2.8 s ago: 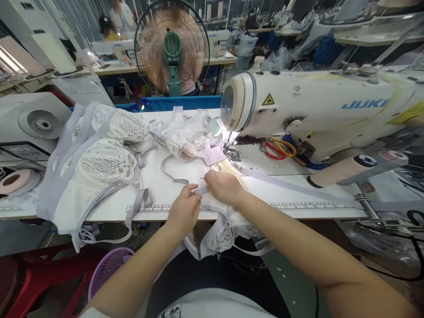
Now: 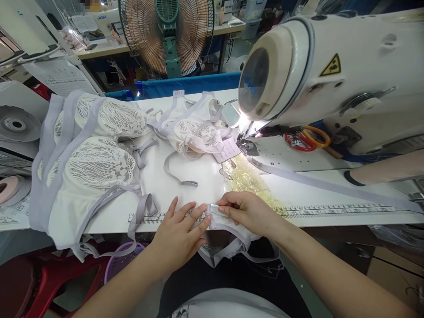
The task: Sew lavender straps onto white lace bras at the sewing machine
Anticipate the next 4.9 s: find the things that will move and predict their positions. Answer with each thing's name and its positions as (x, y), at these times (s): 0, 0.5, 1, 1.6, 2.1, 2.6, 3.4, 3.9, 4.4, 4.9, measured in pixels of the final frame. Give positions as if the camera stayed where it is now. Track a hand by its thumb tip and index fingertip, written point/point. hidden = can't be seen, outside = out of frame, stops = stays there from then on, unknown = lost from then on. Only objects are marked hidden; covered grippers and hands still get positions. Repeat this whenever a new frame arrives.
white lace bra with lavender trim: (221, 237) (221, 237) (221, 237) (224, 238) (227, 242) (226, 241) (235, 242) (240, 259) (237, 273) (242, 276)
small metal blade: (215, 208) (215, 204) (215, 207) (216, 210) (216, 210) (217, 211) (223, 186) (249, 202) (242, 219) (246, 217)
left hand: (203, 238)/(212, 221) (200, 238)/(212, 222) (200, 237)/(213, 221) (201, 236)/(214, 222) (204, 245)/(214, 224) (200, 242)/(215, 223) (215, 217)/(216, 211) (217, 218)/(216, 220) (237, 228)/(225, 223) (243, 231)/(233, 228)
right hand: (220, 209)/(221, 216) (220, 203)/(217, 209) (219, 206)/(216, 211) (221, 208)/(220, 214) (221, 209)/(221, 214) (222, 207)/(219, 212) (226, 187)/(222, 184) (252, 219)/(246, 216) (245, 237)/(236, 237) (251, 235)/(252, 244)

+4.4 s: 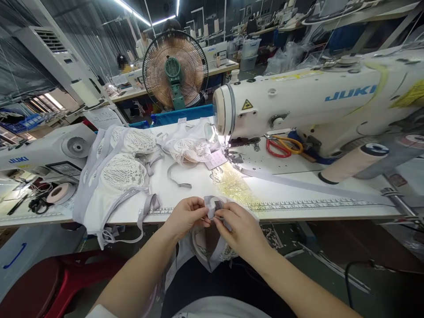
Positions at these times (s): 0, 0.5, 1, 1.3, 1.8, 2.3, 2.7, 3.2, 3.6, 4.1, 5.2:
small metal blade: (219, 205) (220, 203) (224, 199) (227, 218) (218, 212) (223, 209) hidden hidden hidden hidden hidden
left hand: (212, 209)/(207, 209) (216, 211)/(211, 211) (211, 206)/(208, 208) (199, 194)/(196, 197) (207, 199)/(203, 202) (212, 204)/(206, 206) (208, 204)/(203, 206) (210, 203)/(206, 205) (202, 213)/(212, 212) (207, 217)/(207, 205) (211, 208)/(205, 212)
right hand: (219, 217)/(215, 219) (224, 215)/(224, 221) (225, 208)/(230, 214) (229, 228)/(236, 237) (217, 219)/(220, 222) (223, 217)/(227, 228) (233, 204)/(240, 218) (231, 203)/(221, 204) (233, 201)/(229, 204) (217, 217)/(216, 219) (229, 218)/(228, 224)

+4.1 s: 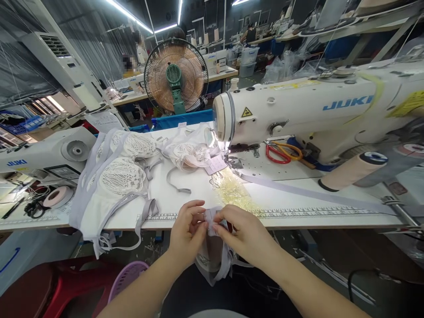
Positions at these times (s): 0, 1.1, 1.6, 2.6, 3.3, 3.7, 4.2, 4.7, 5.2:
white lace bra with lavender trim: (212, 249) (212, 247) (210, 250) (206, 252) (206, 253) (205, 254) (203, 254) (204, 249) (207, 244)
left hand: (206, 224)/(206, 212) (211, 216)/(205, 219) (212, 217)/(204, 221) (205, 212)/(198, 216) (206, 213)/(200, 216) (210, 215)/(203, 217) (207, 211)/(199, 214) (205, 210)/(204, 207) (200, 213)/(203, 214)
right hand: (217, 225)/(216, 227) (229, 225)/(228, 233) (217, 218)/(218, 228) (218, 213)/(217, 220) (212, 214)/(213, 224) (218, 216)/(217, 224) (215, 214)/(216, 224) (210, 207)/(212, 214) (213, 206)/(208, 210)

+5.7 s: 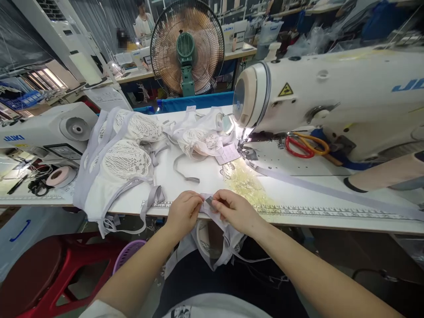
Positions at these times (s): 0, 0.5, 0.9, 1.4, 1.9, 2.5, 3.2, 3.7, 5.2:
white lace bra with lavender trim: (215, 235) (213, 234) (213, 232) (213, 234) (219, 226) (216, 232) (217, 229) (218, 228) (221, 226)
small metal blade: (210, 201) (207, 201) (209, 202) (210, 197) (216, 184) (218, 201) (219, 204) stops
left hand: (200, 204)/(206, 207) (198, 206)/(202, 209) (198, 209)/(200, 213) (203, 201)/(208, 198) (205, 204)/(205, 204) (207, 204)/(210, 207) (208, 204)/(210, 209) (206, 206)/(212, 209) (210, 207)/(212, 209)
right hand: (212, 202)/(216, 208) (210, 203)/(211, 210) (212, 201)/(213, 208) (212, 200)/(213, 205) (221, 183)/(220, 185) (220, 203)/(223, 211) (223, 206)/(215, 204) (223, 204)/(213, 208) (226, 208)/(218, 213)

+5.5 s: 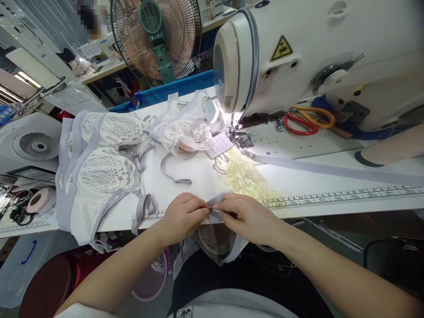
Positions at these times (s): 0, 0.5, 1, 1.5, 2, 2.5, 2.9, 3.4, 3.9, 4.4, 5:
white lace bra with lavender trim: (219, 236) (219, 236) (220, 235) (219, 235) (219, 234) (217, 235) (216, 236) (216, 241) (215, 243) (215, 243) (220, 245)
small metal blade: (213, 209) (213, 209) (216, 205) (217, 211) (216, 209) (213, 213) (215, 212) (217, 219) (215, 220) (216, 217) (220, 199)
right hand: (224, 213)/(219, 223) (224, 212)/(219, 223) (227, 210)/(219, 218) (223, 215)/(229, 226) (226, 212)/(212, 213) (221, 216)/(214, 220) (224, 215)/(221, 225) (224, 225)/(215, 219) (227, 229)/(220, 234) (226, 229)/(221, 234) (222, 200)/(225, 209)

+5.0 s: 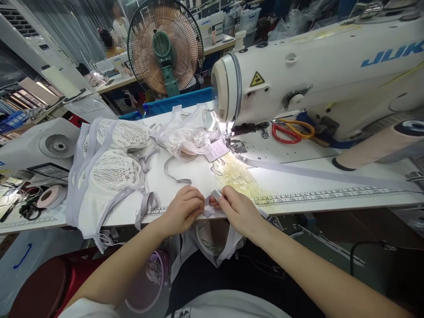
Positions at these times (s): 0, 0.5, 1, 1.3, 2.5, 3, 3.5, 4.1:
white lace bra with lavender trim: (216, 234) (218, 235) (222, 242) (224, 242) (213, 214) (209, 202) (205, 209) (206, 238)
small metal blade: (217, 194) (215, 197) (227, 187) hidden hidden hidden hidden hidden
left hand: (202, 209)/(204, 214) (204, 221)/(209, 220) (209, 199)/(208, 202) (214, 191)/(210, 199) (208, 197)/(207, 202) (204, 201)/(203, 203) (200, 200)/(201, 203) (202, 195)/(203, 202)
right hand: (219, 196)/(221, 204) (221, 200)/(225, 206) (231, 193)/(232, 201) (236, 206)/(224, 200) (211, 197)/(219, 205) unknown

